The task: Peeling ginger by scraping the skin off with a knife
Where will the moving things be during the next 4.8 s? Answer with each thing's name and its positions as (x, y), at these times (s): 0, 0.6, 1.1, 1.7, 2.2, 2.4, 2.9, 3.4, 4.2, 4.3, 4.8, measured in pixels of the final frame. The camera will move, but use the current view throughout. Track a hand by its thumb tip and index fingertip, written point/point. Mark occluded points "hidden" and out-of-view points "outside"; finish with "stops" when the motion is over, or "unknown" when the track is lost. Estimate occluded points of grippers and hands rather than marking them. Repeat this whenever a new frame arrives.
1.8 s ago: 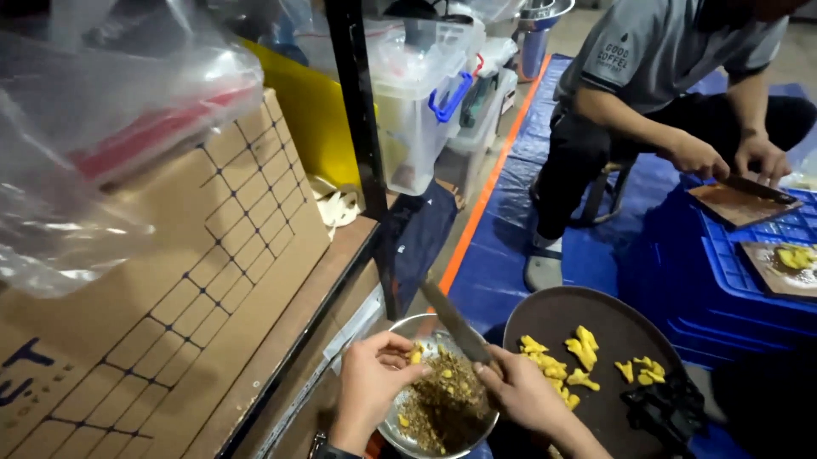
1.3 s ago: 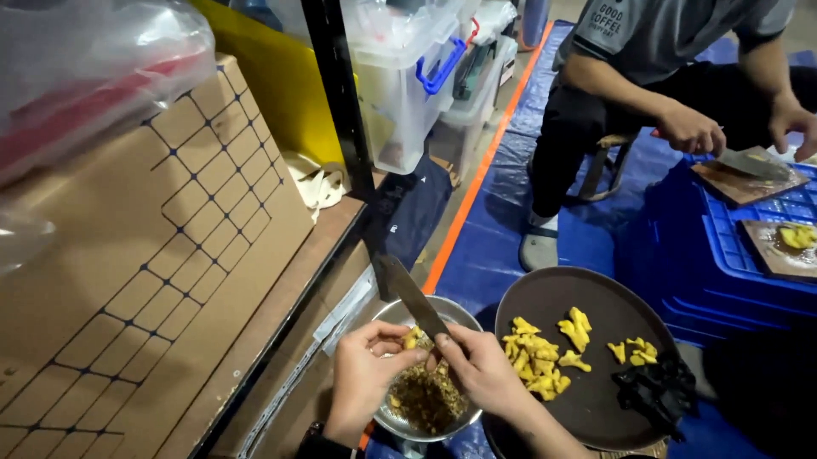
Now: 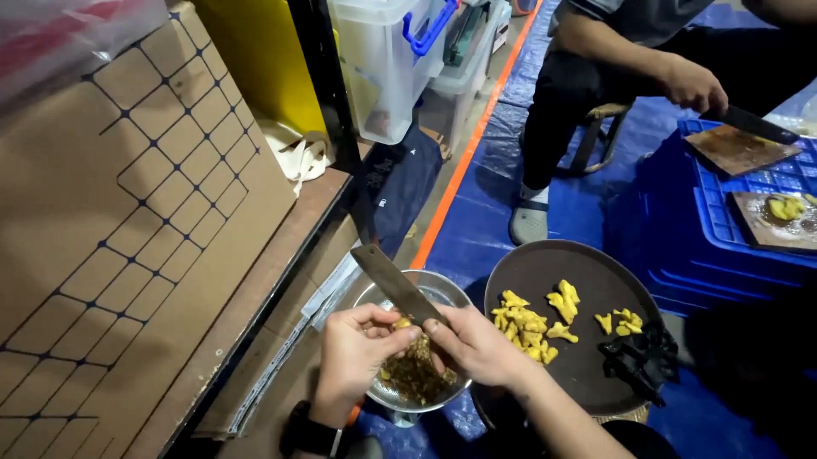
knife with wooden handle: (408, 298) (425, 294) (442, 282) (437, 283) (435, 287) (438, 281) (427, 281) (442, 283) (446, 287) (445, 287) (430, 285)
small peeled ginger piece: (402, 324) (403, 317) (382, 294) (411, 300) (407, 296) (415, 297) (412, 304) (421, 304) (430, 307) (431, 309) (402, 298)
left hand: (419, 333)/(405, 324) (418, 338)/(402, 315) (375, 295)/(386, 294) (410, 307)/(420, 292) (405, 305)/(408, 294) (422, 311)/(418, 293) (427, 315)/(413, 295) (421, 316)/(417, 302) (422, 318)/(427, 306) (422, 320)/(428, 309) (397, 312)/(396, 300)
right hand: (423, 322)/(425, 344) (435, 308)/(411, 328) (438, 326)/(446, 304) (448, 309)/(429, 293) (430, 306)/(424, 323) (434, 299)/(421, 306) (431, 302)/(427, 327) (436, 298)/(440, 332) (442, 307)/(436, 320) (440, 307)/(448, 329) (443, 317)/(428, 277)

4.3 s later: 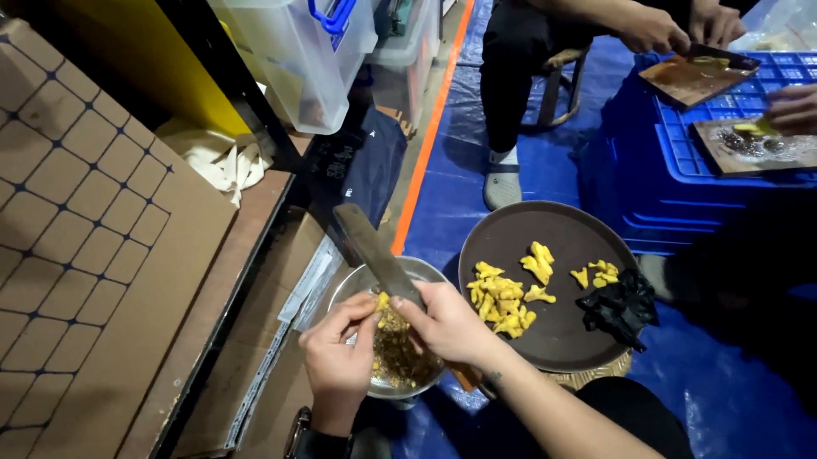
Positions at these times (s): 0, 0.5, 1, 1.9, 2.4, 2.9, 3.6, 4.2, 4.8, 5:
knife with wooden handle: (393, 277) (382, 277) (432, 359) (442, 293) (447, 300) (438, 310) (406, 344) (419, 350) (394, 338) (395, 336)
small peeled ginger piece: (382, 302) (353, 296) hidden hidden hidden hidden hidden hidden hidden hidden
left hand: (374, 315)/(378, 303) (350, 310)/(346, 298) (490, 313)/(488, 302) outside outside outside outside outside outside outside
right hand: (390, 299)/(402, 320) (399, 306)/(380, 268) (397, 346)/(396, 322) (449, 295)/(467, 284) (473, 300)/(457, 289) (467, 318)/(467, 311) (434, 360)/(428, 342) (430, 355)/(426, 333) (418, 354)/(409, 325) (413, 342)/(401, 316)

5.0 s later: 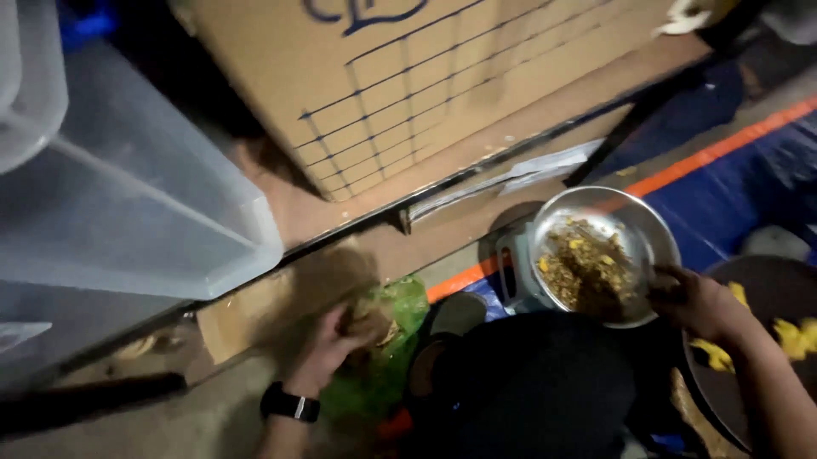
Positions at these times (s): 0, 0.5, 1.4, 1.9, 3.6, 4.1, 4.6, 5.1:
knife with wooden handle: (632, 283) (750, 204) (734, 219) (715, 214) hidden hidden (676, 228) (726, 226)
large knobby ginger root: (369, 319) (715, 165) (668, 219) (668, 236) hidden hidden (627, 227) (682, 232)
left hand: (374, 334)/(361, 304) (710, 197)/(714, 166) (702, 233)/(659, 181) (696, 235)/(671, 199) unknown
right hand: (653, 303)/(652, 274) (711, 262)/(722, 245) (746, 239)/(744, 205) (741, 248)/(715, 233) unknown

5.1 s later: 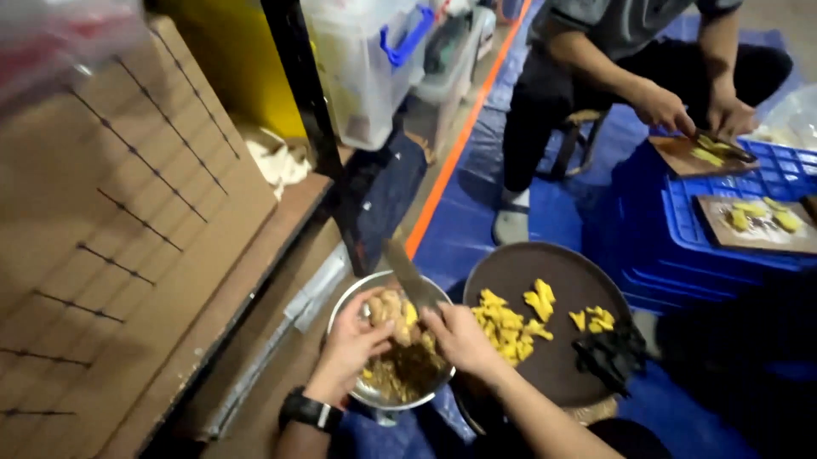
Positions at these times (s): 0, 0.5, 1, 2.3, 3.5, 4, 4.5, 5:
knife with wooden handle: (417, 288) (423, 284) (424, 282) (424, 278) (418, 276) (427, 274) (423, 277) (408, 282)
left hand: (395, 325)/(386, 292) (400, 335)/(394, 291) (399, 330)/(392, 291) (397, 332)/(385, 298) (379, 332)/(378, 303) (380, 323)/(386, 301) (402, 326)/(387, 291) (402, 332)/(383, 295)
right hand: (421, 309)/(431, 333) (423, 304)/(428, 323) (423, 301)/(432, 321) (423, 300)/(421, 323) (416, 297)/(411, 297) (419, 290)/(420, 311) (414, 301)/(429, 314) (416, 303)/(401, 285)

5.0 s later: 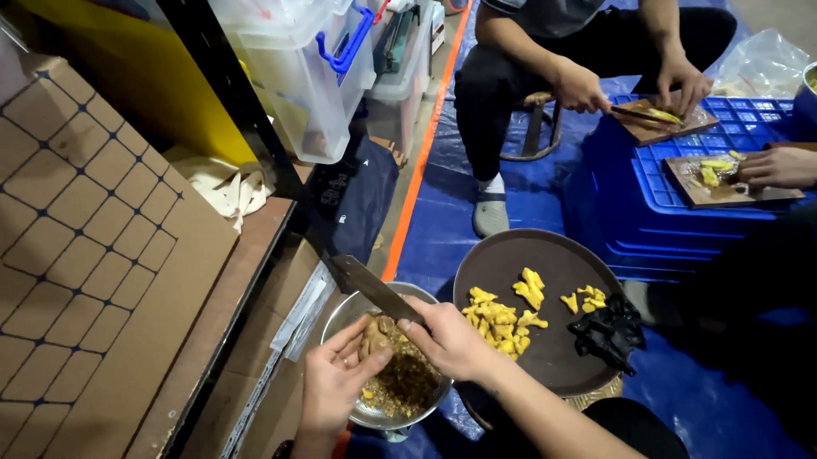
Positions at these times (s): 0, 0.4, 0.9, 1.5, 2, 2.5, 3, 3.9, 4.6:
left hand: (390, 354)/(366, 315) (394, 358)/(377, 318) (396, 363)/(368, 310) (381, 348)/(350, 308) (379, 352)/(358, 319) (387, 351)/(364, 328) (385, 343)/(370, 324) (384, 349)/(374, 330) (369, 344)/(373, 326)
right hand: (400, 321)/(382, 304) (406, 320)/(386, 301) (403, 311)/(395, 285) (396, 317)/(378, 321) (397, 326)/(406, 331) (398, 322)/(398, 321) (400, 323)/(386, 307) (396, 320)/(399, 338) (396, 319)/(385, 333)

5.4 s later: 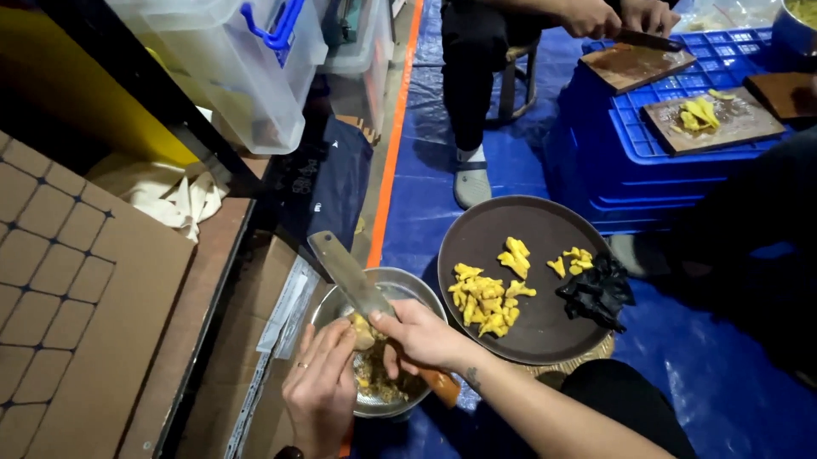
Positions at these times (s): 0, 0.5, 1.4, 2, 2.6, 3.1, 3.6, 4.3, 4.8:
knife with wooden handle: (368, 297) (371, 294) (375, 285) hidden hidden (377, 299) (325, 320) (349, 290) (368, 285)
large knobby ginger root: (360, 331) (363, 330) (346, 319) hidden hidden (347, 341) (324, 347) (335, 326) (342, 326)
left hand: (347, 339)/(357, 336) (346, 341)/(358, 336) (341, 336)/(333, 318) unknown

